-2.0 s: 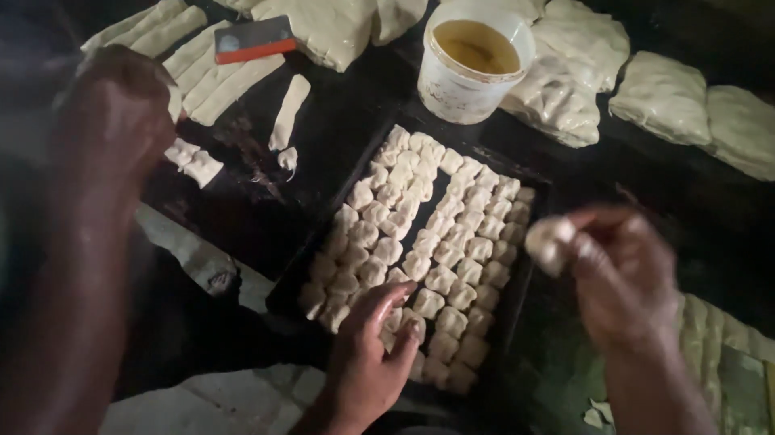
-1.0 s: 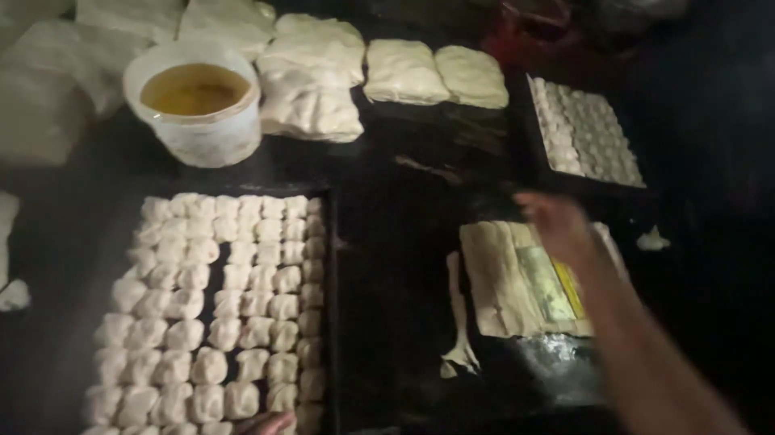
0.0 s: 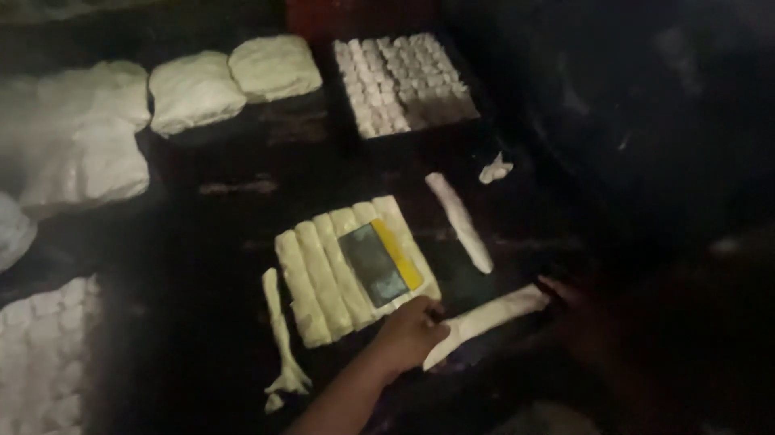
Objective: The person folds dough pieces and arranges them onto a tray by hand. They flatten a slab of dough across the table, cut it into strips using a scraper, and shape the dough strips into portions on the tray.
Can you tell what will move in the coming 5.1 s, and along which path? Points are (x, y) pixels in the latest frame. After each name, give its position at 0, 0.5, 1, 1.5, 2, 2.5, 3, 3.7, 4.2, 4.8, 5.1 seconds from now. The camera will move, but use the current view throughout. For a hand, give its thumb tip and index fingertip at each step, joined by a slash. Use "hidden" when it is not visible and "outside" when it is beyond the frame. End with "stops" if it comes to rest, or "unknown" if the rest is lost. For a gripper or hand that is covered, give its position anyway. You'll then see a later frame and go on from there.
dough scraper with yellow handle: (379, 261) (379, 261) (379, 261) (379, 261) (372, 239) (408, 350) (447, 319) (479, 255) (359, 229) stops
long dough strip: (487, 318) (468, 314) (452, 316) (438, 322) (425, 333) (441, 327) (444, 336) (444, 336) hidden hidden hidden
small folded dough piece: hidden hidden hidden hidden hidden hidden hidden (344, 399) (270, 416) outside outside
left hand: (451, 330)/(442, 313) (428, 337)/(424, 322) (394, 351)/(390, 334) (352, 371)/(346, 358) (328, 384)/(325, 364) (321, 378)/(313, 378) (319, 382)/(315, 375) (332, 406)/(336, 387) (273, 425)/(256, 421) outside/(185, 429) outside
right hand: (557, 286)/(552, 271) (515, 334)/(494, 299) (448, 371)/(418, 334) (396, 398)/(365, 368) (366, 274)/(383, 237) (387, 349)/(401, 304) (447, 324)/(449, 290) (476, 251)/(475, 223) (324, 379)/(316, 370) outside (206, 417)/(202, 397)

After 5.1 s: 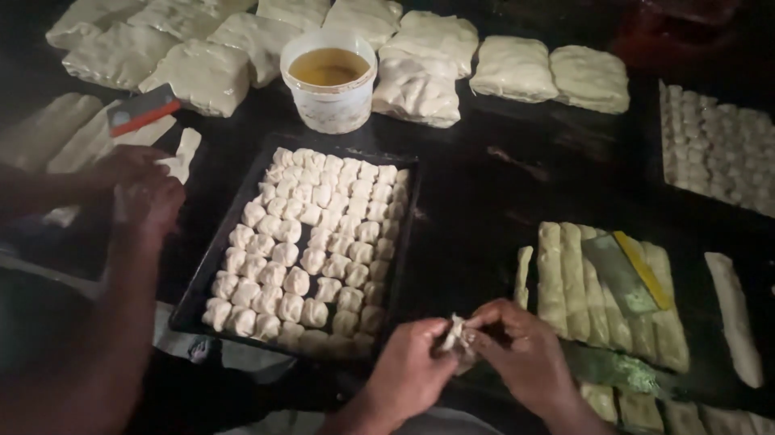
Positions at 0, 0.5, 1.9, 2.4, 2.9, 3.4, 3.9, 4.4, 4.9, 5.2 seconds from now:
small folded dough piece: (457, 336) (467, 326) (518, 290) (519, 305) hidden hidden hidden hidden hidden hidden
small folded dough piece: hidden hidden hidden (529, 314) (480, 313) (482, 322) (492, 302) hidden hidden hidden
left hand: (459, 352)/(457, 349) (465, 327)/(481, 329) (525, 304)/(519, 284) (522, 318)/(525, 310) (494, 326)/(496, 326) (429, 315)/(418, 277) (312, 287)/(310, 284) (305, 277)/(305, 262) (345, 304)/(324, 281) (350, 310)/(333, 276)
right hand: (475, 337)/(475, 321) (478, 371)/(482, 342) (528, 348)/(522, 330) (559, 357)/(554, 329) (515, 356)/(514, 342) (491, 320)/(487, 311) (463, 297)/(470, 280) (354, 299)/(345, 265) (525, 291)/(518, 275) (510, 280)/(505, 266)

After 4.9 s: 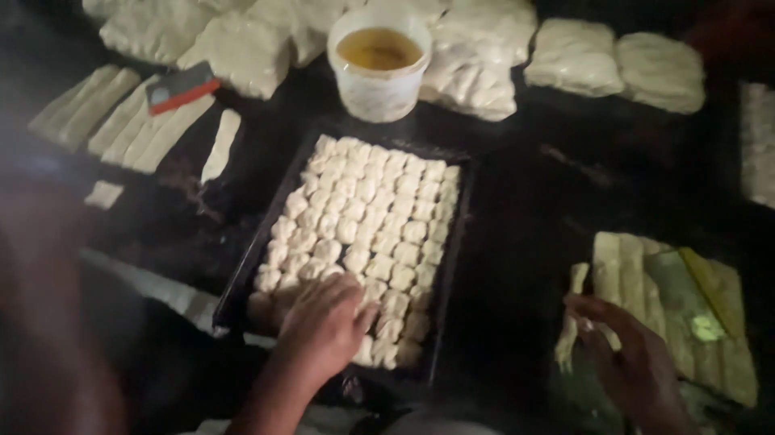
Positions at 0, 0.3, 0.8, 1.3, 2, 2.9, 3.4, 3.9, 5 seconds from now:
small folded dough piece: outside outside outside outside (589, 398) (613, 380) (625, 402) (657, 401) (530, 338)
left hand: (381, 311)/(359, 282) (386, 318)/(369, 278) (410, 303)/(381, 263) (407, 298)/(404, 272) (592, 408)/(581, 397) (634, 415)/(622, 396) (625, 387)/(626, 388) outside/(629, 394) (404, 292)/(392, 246)
right hand: (578, 320)/(570, 299) (560, 304)/(554, 286) (409, 142)/(404, 129) (703, 319)/(697, 311) (608, 432)/(613, 410) (614, 373)/(613, 344) (620, 428)/(638, 407) (648, 385)/(640, 369) (537, 351)/(536, 323)

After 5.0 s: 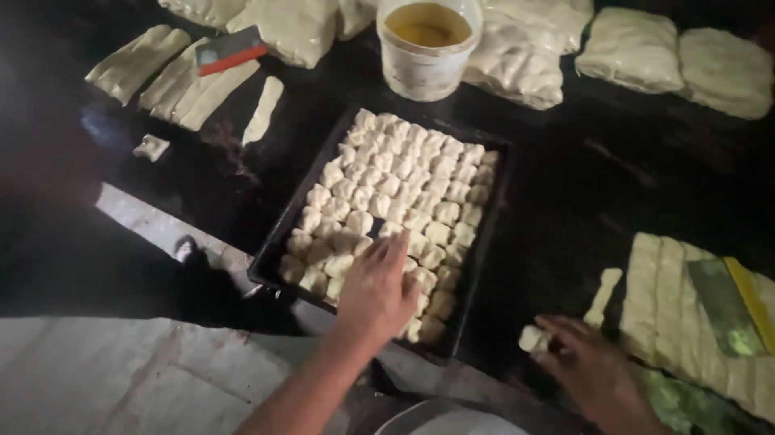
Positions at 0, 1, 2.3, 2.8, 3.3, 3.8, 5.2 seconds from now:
left hand: (412, 276)/(404, 230) (375, 254)/(366, 211) (347, 261)/(340, 237) unknown
right hand: (540, 351)/(541, 324) (419, 215)/(416, 184) outside (347, 191)/(354, 166) (411, 160)/(420, 121) (450, 203)/(461, 167) (304, 246)/(303, 214)

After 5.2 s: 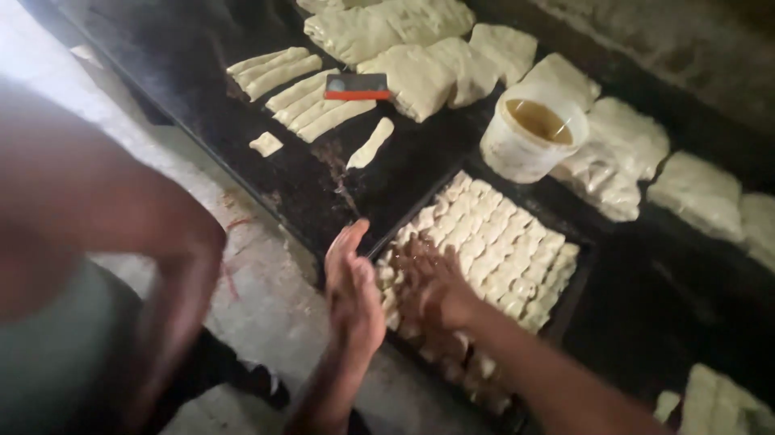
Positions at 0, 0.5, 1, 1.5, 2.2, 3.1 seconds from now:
left hand: (359, 265)/(356, 229) (398, 193)/(393, 172) (415, 251)/(406, 222) (403, 250)/(399, 228) (401, 244)/(398, 233) (399, 246)/(396, 225)
right hand: (397, 283)/(396, 252) (403, 292)/(389, 297) (453, 335)/(458, 356) (472, 342)/(499, 366) (521, 243)/(544, 276) (554, 320)/(578, 303)

